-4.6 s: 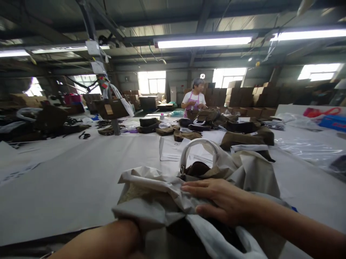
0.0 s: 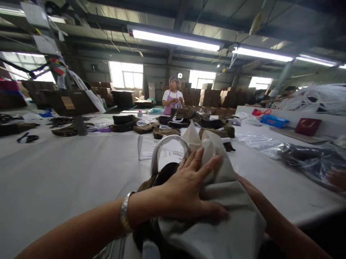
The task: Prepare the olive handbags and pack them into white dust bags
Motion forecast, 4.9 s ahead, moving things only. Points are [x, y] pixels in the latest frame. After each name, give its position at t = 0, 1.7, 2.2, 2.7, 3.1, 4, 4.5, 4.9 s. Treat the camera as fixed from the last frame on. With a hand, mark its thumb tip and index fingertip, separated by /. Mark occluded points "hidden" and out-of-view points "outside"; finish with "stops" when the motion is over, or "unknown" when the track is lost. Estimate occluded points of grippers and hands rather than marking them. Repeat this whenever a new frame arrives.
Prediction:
olive handbag with white-wrapped handles: [162, 205] [191, 206] [194, 198] [186, 192] [185, 204] [189, 214] [186, 222] [188, 218]
crumpled grey stuffing paper: [216, 198] hidden hidden hidden [188, 191] [183, 209] [181, 218] [187, 216]
right hand: [228, 177]/[216, 169] [200, 195]/[198, 189] [210, 175]/[205, 173] [206, 171]/[205, 166] [208, 199]/[207, 193] [223, 191]/[224, 175] [226, 179]/[218, 179] [220, 175]/[213, 177]

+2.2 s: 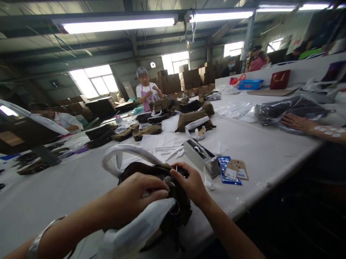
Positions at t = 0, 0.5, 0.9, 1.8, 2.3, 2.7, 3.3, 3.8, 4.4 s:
olive handbag with white-wrapped handles: [154, 205] [146, 202] [143, 217] [148, 227] [147, 237] [144, 235] [151, 209] outside outside
crumpled grey stuffing paper: hidden hidden [147, 200] [143, 223] [140, 235] [142, 233] hidden hidden hidden
left hand: [163, 192]/[167, 193] [159, 177]/[165, 179] [127, 250]/[134, 237] [167, 223]/[167, 214] [185, 183]/[187, 174] [174, 188]/[179, 192] unknown
right hand: [172, 171]/[172, 168] [170, 167]/[169, 162] [172, 199]/[171, 193] [186, 185]/[186, 166] [186, 172]/[183, 172] [179, 169]/[177, 172] [182, 157]/[181, 157] [160, 207]/[149, 201] [156, 181]/[148, 183]

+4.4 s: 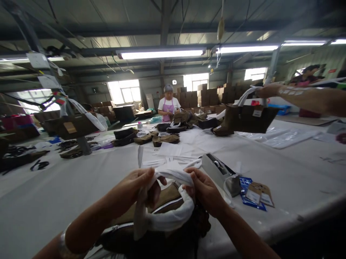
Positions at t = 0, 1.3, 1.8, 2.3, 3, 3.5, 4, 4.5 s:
olive handbag with white-wrapped handles: [157, 223] hidden hidden [151, 182] [142, 198] [135, 210] [133, 212] [127, 217]
white serrated plastic tie: hidden hidden hidden [172, 150] [177, 168] [166, 193] [168, 192] [149, 169]
right hand: [194, 176]/[183, 178] [179, 165]/[180, 162] [170, 158]/[172, 156] [171, 148]/[172, 147] [169, 159]/[171, 167] [159, 176]/[153, 179] [153, 173]/[147, 182] [148, 186]/[148, 191]

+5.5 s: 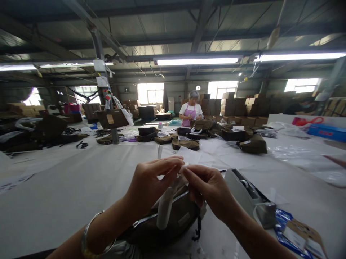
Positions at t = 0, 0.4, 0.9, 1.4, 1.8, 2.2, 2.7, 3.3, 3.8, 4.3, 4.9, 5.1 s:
olive handbag with white-wrapped handles: [165, 216] [166, 214] [168, 212] [185, 197] [192, 198] [187, 198] [186, 198] [186, 195] [187, 194] [186, 194] stops
white serrated plastic tie: [180, 171] [180, 165] [177, 170] [195, 171] [198, 176] [185, 171] stops
left hand: [178, 171]/[183, 165] [182, 164]/[179, 147] [174, 159]/[170, 145] [187, 166]/[184, 158] [186, 172]/[190, 160] [213, 212]/[215, 208] [225, 227]/[223, 239] [217, 215]/[216, 218] [218, 210]/[219, 215] [211, 204]/[210, 211] [208, 213]/[205, 198] [203, 209]/[204, 195]
right hand: [183, 170]/[179, 177] [183, 172]/[186, 163] [189, 188]/[181, 186] [234, 210]/[228, 206] [258, 246]/[246, 241] [248, 240]/[241, 235] [271, 231]/[283, 218] [237, 220]/[234, 218] [235, 225]/[229, 218] [251, 203]/[246, 196] [224, 214]/[220, 215] [216, 219]/[213, 221]

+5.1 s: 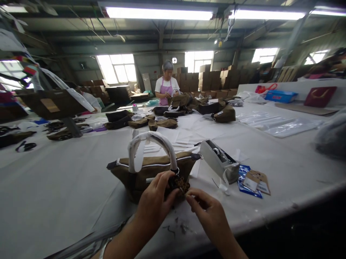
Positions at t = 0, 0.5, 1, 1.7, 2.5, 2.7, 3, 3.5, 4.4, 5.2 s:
left hand: [175, 189]/[175, 175] [173, 189]/[173, 182] [174, 195]/[173, 180] [175, 197]/[173, 179] [167, 181]/[170, 182] [165, 178]/[168, 179] [164, 174]/[164, 174] [170, 177]/[174, 178] [180, 183]/[182, 177] [178, 185]/[181, 175]
right hand: [187, 196]/[185, 197] [185, 202]/[183, 203] [195, 189]/[191, 186] [191, 184]/[186, 181] [181, 180]/[177, 178] [184, 182]/[179, 180] [198, 188]/[198, 189] [198, 187]/[196, 173] [186, 183]/[184, 180] [185, 184]/[185, 184]

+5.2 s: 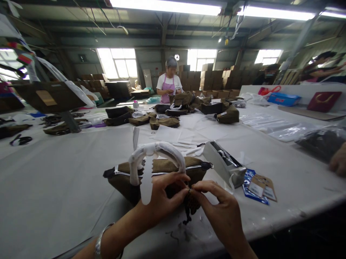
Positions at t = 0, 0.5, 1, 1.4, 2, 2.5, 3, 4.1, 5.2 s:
white tissue sheet: hidden hidden hidden [168, 133] [179, 128] [239, 242] [241, 233] [202, 229] [185, 228]
left hand: [187, 191]/[190, 180] [186, 191]/[189, 181] [184, 192]/[184, 182] [180, 193]/[185, 189] [177, 182]/[182, 176] [214, 238]/[213, 212] unknown
right hand: [194, 190]/[194, 190] [194, 192]/[191, 191] [215, 163]/[206, 162] [173, 142]/[173, 137] [189, 121]/[188, 124] [217, 192]/[207, 180] [242, 220]/[231, 215] [209, 218]/[202, 216] [196, 198]/[188, 208]

